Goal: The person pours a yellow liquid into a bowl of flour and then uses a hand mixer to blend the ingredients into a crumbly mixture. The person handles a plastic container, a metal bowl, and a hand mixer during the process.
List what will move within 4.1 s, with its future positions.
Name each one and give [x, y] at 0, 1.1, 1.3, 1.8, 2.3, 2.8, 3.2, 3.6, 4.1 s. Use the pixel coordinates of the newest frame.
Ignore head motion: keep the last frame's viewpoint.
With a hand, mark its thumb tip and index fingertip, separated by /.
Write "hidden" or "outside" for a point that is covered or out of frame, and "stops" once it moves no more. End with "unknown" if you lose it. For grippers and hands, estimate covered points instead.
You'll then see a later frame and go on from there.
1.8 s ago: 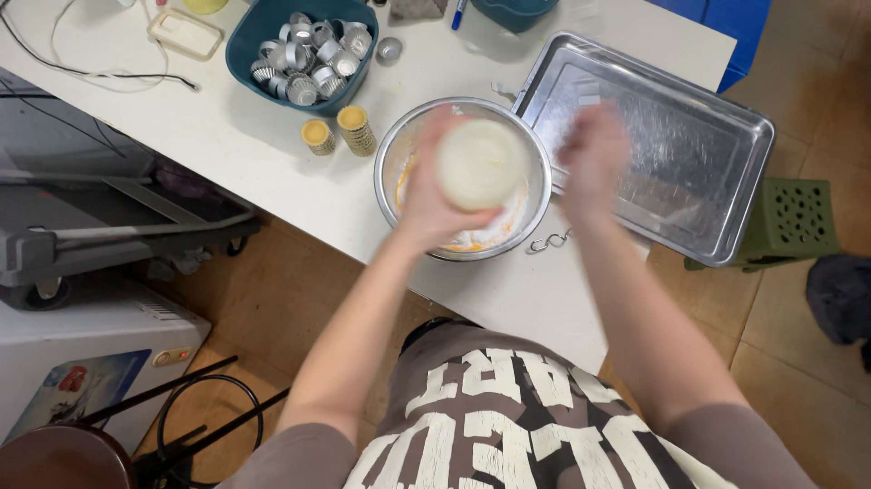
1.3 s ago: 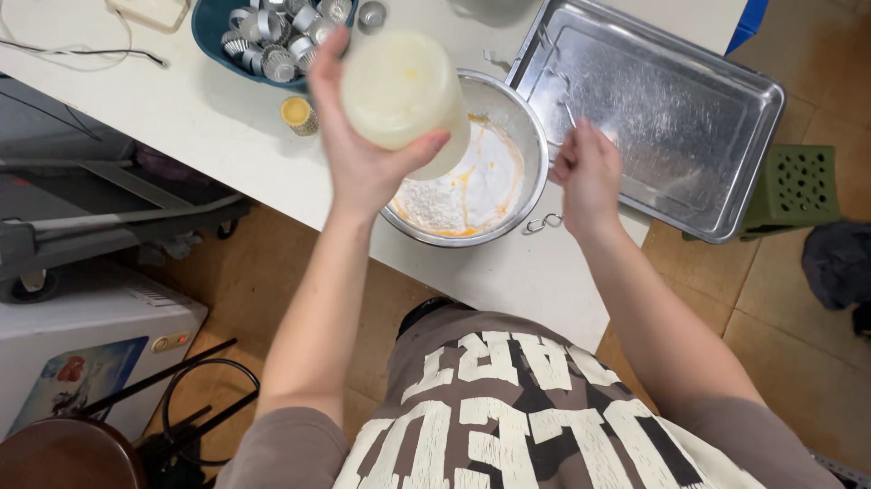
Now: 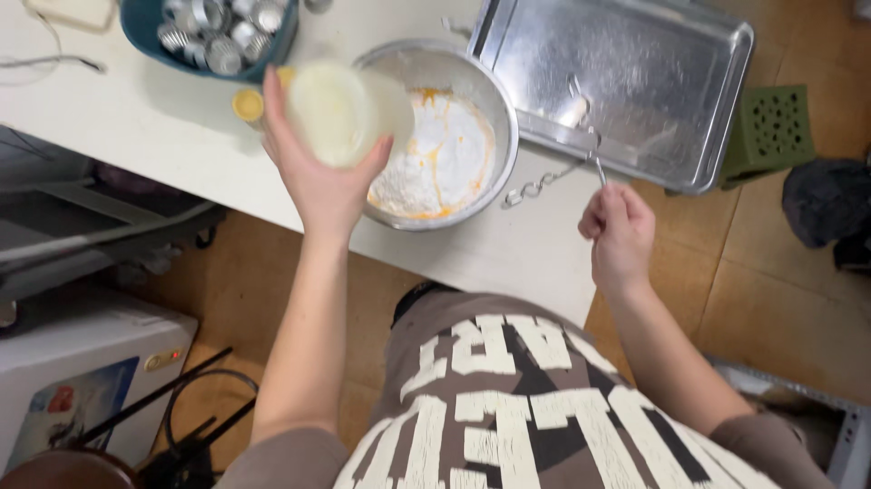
translucent plastic container: [347, 114] [515, 265] [526, 272] [569, 260] [569, 260] [569, 260] [569, 260] [533, 224] [674, 342]
spiral metal dough hook: [588, 129] [673, 197] [720, 196] [738, 182] [745, 172] [602, 182] [549, 169] [638, 171] [638, 171]
left hand: [385, 141]/[273, 81] [516, 298]/[480, 248] [525, 292]/[484, 247] [516, 295]/[489, 269] [502, 298]/[483, 279] [494, 287]/[462, 264] [482, 289]/[450, 269] [551, 254]/[497, 198] [653, 384]/[715, 303]
right hand: [611, 190]/[601, 209] [663, 215]/[648, 236] [665, 218]/[655, 221] [674, 200]/[653, 198] [670, 204]/[659, 211] [587, 188]/[587, 185] [550, 162]/[547, 160] [627, 206]/[627, 192] [697, 362]/[661, 326]

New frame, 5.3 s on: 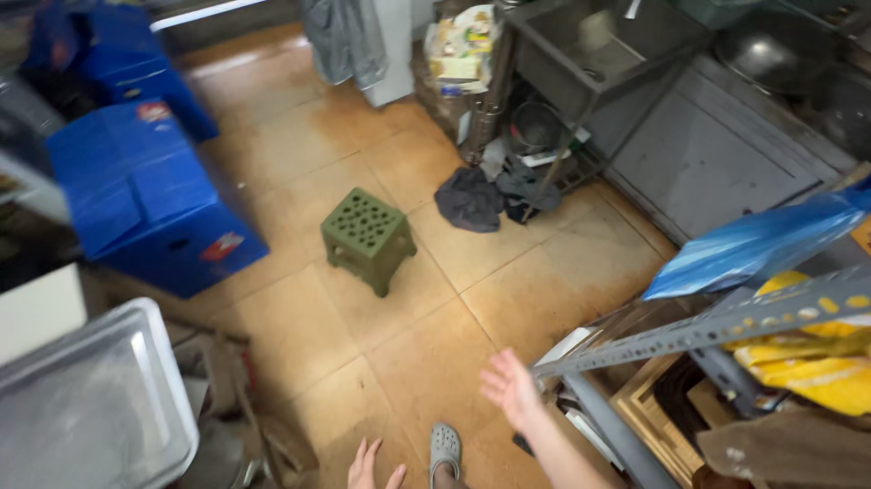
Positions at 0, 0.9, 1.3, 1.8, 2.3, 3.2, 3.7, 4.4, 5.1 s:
spiral metal dough hook: hidden [145, 424] [204, 414] outside outside outside outside outside outside
left hand: [409, 458]/[377, 423] outside outside outside outside outside outside outside outside
right hand: [511, 352]/[501, 351] [227, 373]/[198, 356] [260, 360]/[265, 351] outside outside outside outside outside outside

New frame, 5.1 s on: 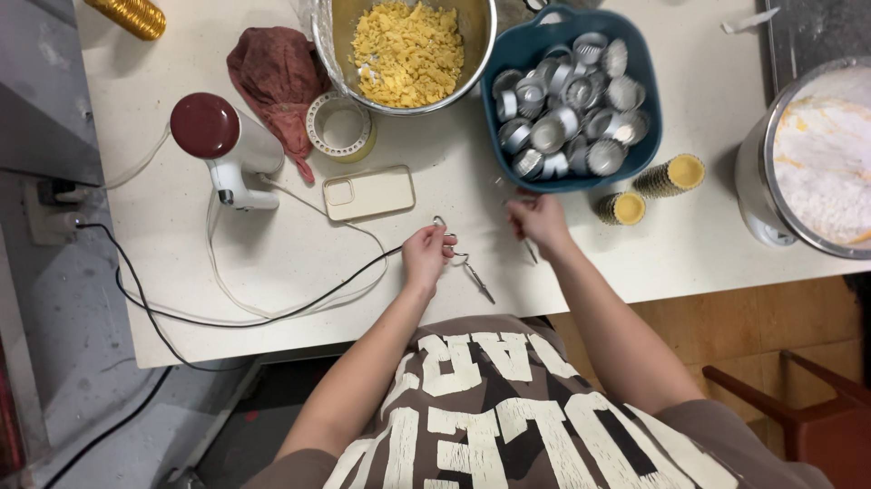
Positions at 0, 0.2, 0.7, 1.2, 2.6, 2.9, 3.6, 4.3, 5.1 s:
spiral metal dough hook: [520, 220] [526, 186] [501, 210] [469, 199] [495, 246] [491, 249] [504, 215] [444, 218] [464, 227]
spiral metal dough hook: [460, 259] [459, 268] [389, 204] stops
white and maroon hand mixer: [223, 147] [223, 147] [218, 149] [202, 181] [366, 220] [366, 220] [366, 220] [359, 225] [354, 218]
black charging cable: [259, 323] [259, 323] [259, 323] [259, 323] [266, 336] [256, 331] [212, 271] [221, 258] [228, 267]
left hand: [442, 228]/[448, 231] [443, 228]/[449, 227] [223, 192]/[179, 192] [119, 269]/[136, 236] [348, 306]/[337, 295] [356, 312]/[353, 306] [274, 156]/[282, 158] [312, 180]/[315, 184] [308, 188]/[308, 193]
right hand: [511, 204]/[516, 191] [526, 179]/[529, 170] [525, 188]/[514, 179] [490, 174]/[485, 174] [525, 203]/[512, 219] [524, 205]/[510, 222] [545, 169]/[525, 194] [485, 192]/[475, 223] [511, 244]/[516, 240]

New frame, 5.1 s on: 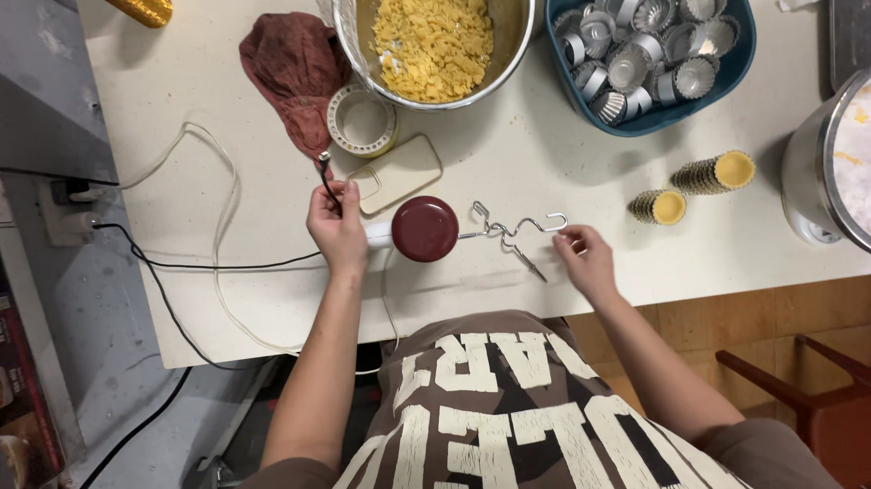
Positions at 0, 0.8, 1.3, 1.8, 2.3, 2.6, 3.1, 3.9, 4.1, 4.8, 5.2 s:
spiral metal dough hook: [517, 227] [515, 217] [515, 217] [515, 217] [496, 228] [490, 207] [505, 195] [512, 193] [511, 192] [502, 195] [503, 190]
white and maroon hand mixer: [415, 230] [406, 225] [406, 225] [406, 225] [404, 252] [414, 272] [420, 280] [424, 270] [423, 266] [432, 263] [434, 254]
black charging cable: [265, 265] [215, 238] [211, 131] [204, 144] stops
left hand: [349, 185]/[348, 189] [209, 109]/[241, 116] outside [303, 169]/[307, 158] [353, 238]/[383, 232] [384, 285]/[401, 272] [367, 284]/[387, 282] [368, 283]/[388, 277] [367, 283]/[388, 276] [387, 278]/[401, 271] [386, 268]/[397, 266]
right hand: [554, 237]/[559, 232] [491, 253]/[484, 249] [519, 246]/[511, 245] [494, 253]/[493, 246] [469, 202]/[444, 202] [478, 200]/[457, 218] [500, 184]/[482, 200] [480, 201]/[465, 214] [478, 201]/[463, 214] [464, 203]/[454, 219] [475, 206]/[459, 220]

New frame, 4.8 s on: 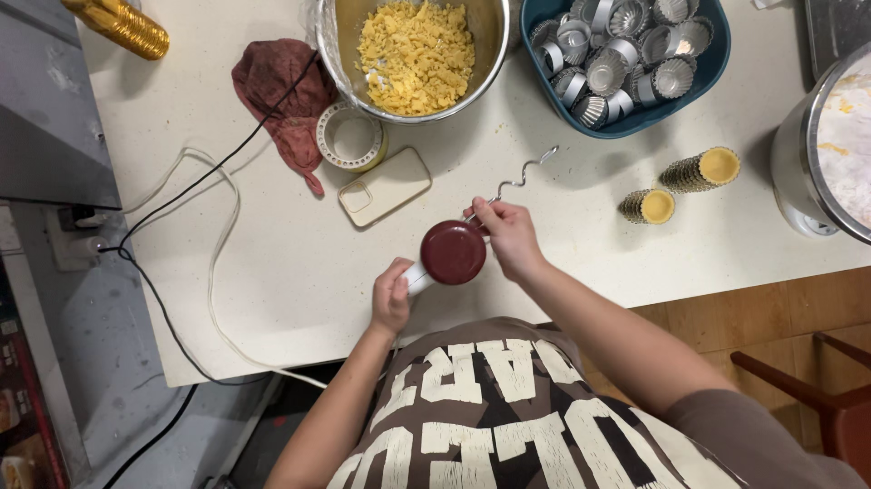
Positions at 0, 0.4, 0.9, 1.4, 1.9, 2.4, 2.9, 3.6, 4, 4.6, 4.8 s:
metal bowl of flour and egg: [833, 147] [833, 147] [833, 147] [833, 147] [833, 147] [833, 147] [833, 147] [833, 147] [833, 147] [833, 147] outside
spiral metal dough hook: [512, 182] [513, 177] [498, 169] [525, 176] [576, 191] [581, 190] [574, 169] [590, 169] [594, 170] [597, 173] [583, 165]
spiral metal dough hook: [495, 224] [495, 224] [527, 240] [579, 208] [648, 230] [680, 230] [637, 189] [653, 188] [658, 188] [656, 196] [636, 189]
white and maroon hand mixer: [446, 255] [448, 247] [438, 242] [459, 244] [514, 261] [512, 250] [520, 236] [539, 235] [545, 233] [547, 234] [540, 230]
short stack of tart shells: [648, 206] [648, 206] [648, 206] [648, 206] [648, 206] [648, 206] [656, 174] [656, 124] stops
tall stack of tart shells: [701, 170] [701, 170] [701, 170] [701, 170] [701, 170] [701, 170] [701, 170] [739, 161] [774, 94] [728, 115] [728, 115]
left hand: [405, 278]/[419, 272] [403, 269]/[414, 267] [391, 262]/[406, 260] [402, 260]/[414, 257] [440, 276]/[440, 266] [424, 257]/[434, 253] [426, 255]/[435, 254] [431, 259]/[441, 257] [430, 253]/[443, 252] [427, 247]/[440, 243] [420, 245]/[434, 243]
right hand: [477, 199]/[468, 216] [488, 201]/[473, 217] [523, 219]/[521, 222] [560, 172]/[547, 183] [563, 198]/[554, 212] [562, 230]/[555, 229] [632, 183]/[662, 175] [695, 182]/[728, 181] [732, 118]/[751, 113] [770, 172]/[773, 174] outside/[859, 228]

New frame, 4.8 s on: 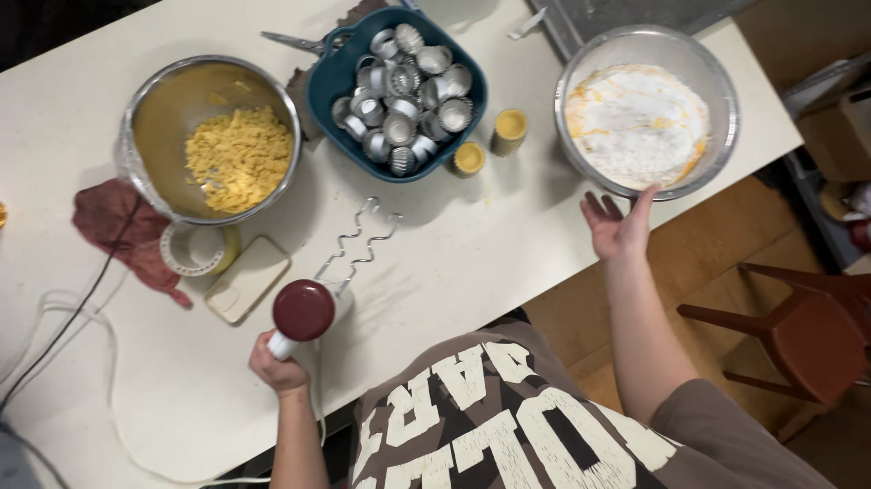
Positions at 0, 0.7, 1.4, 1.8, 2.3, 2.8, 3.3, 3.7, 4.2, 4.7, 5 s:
metal bowl of flour and egg: [646, 114] [577, 241] [416, 269] [397, 269] [365, 279] [356, 294] [355, 273] [358, 265] [356, 261] [352, 257] [355, 253]
spiral metal dough hook: [347, 236] [278, 250] [177, 376] hidden hidden hidden hidden hidden hidden hidden hidden
spiral metal dough hook: [370, 251] [305, 258] [210, 375] hidden hidden hidden hidden hidden hidden hidden hidden
white and maroon hand mixer: [301, 314] [264, 342] outside [198, 481] [265, 395] [280, 401] [304, 405] [295, 350] [277, 391] [317, 348] [272, 424]
left hand: [260, 344]/[284, 334] [225, 398]/[253, 382] outside outside/[164, 452] [235, 386]/[243, 347] [246, 393]/[258, 351] [268, 405]/[272, 357] [254, 327]/[266, 295] [237, 361]/[265, 342] [270, 310]/[299, 292] [259, 384]/[266, 353]
right hand: [645, 191]/[625, 196] [612, 323]/[603, 312] [438, 353]/[434, 340] [402, 363]/[403, 354] [400, 355]/[399, 348] [407, 332]/[399, 321] [410, 303]/[401, 293] [409, 300]/[405, 291] [407, 296]/[401, 281] [407, 294]/[403, 281] [409, 289]/[403, 274]

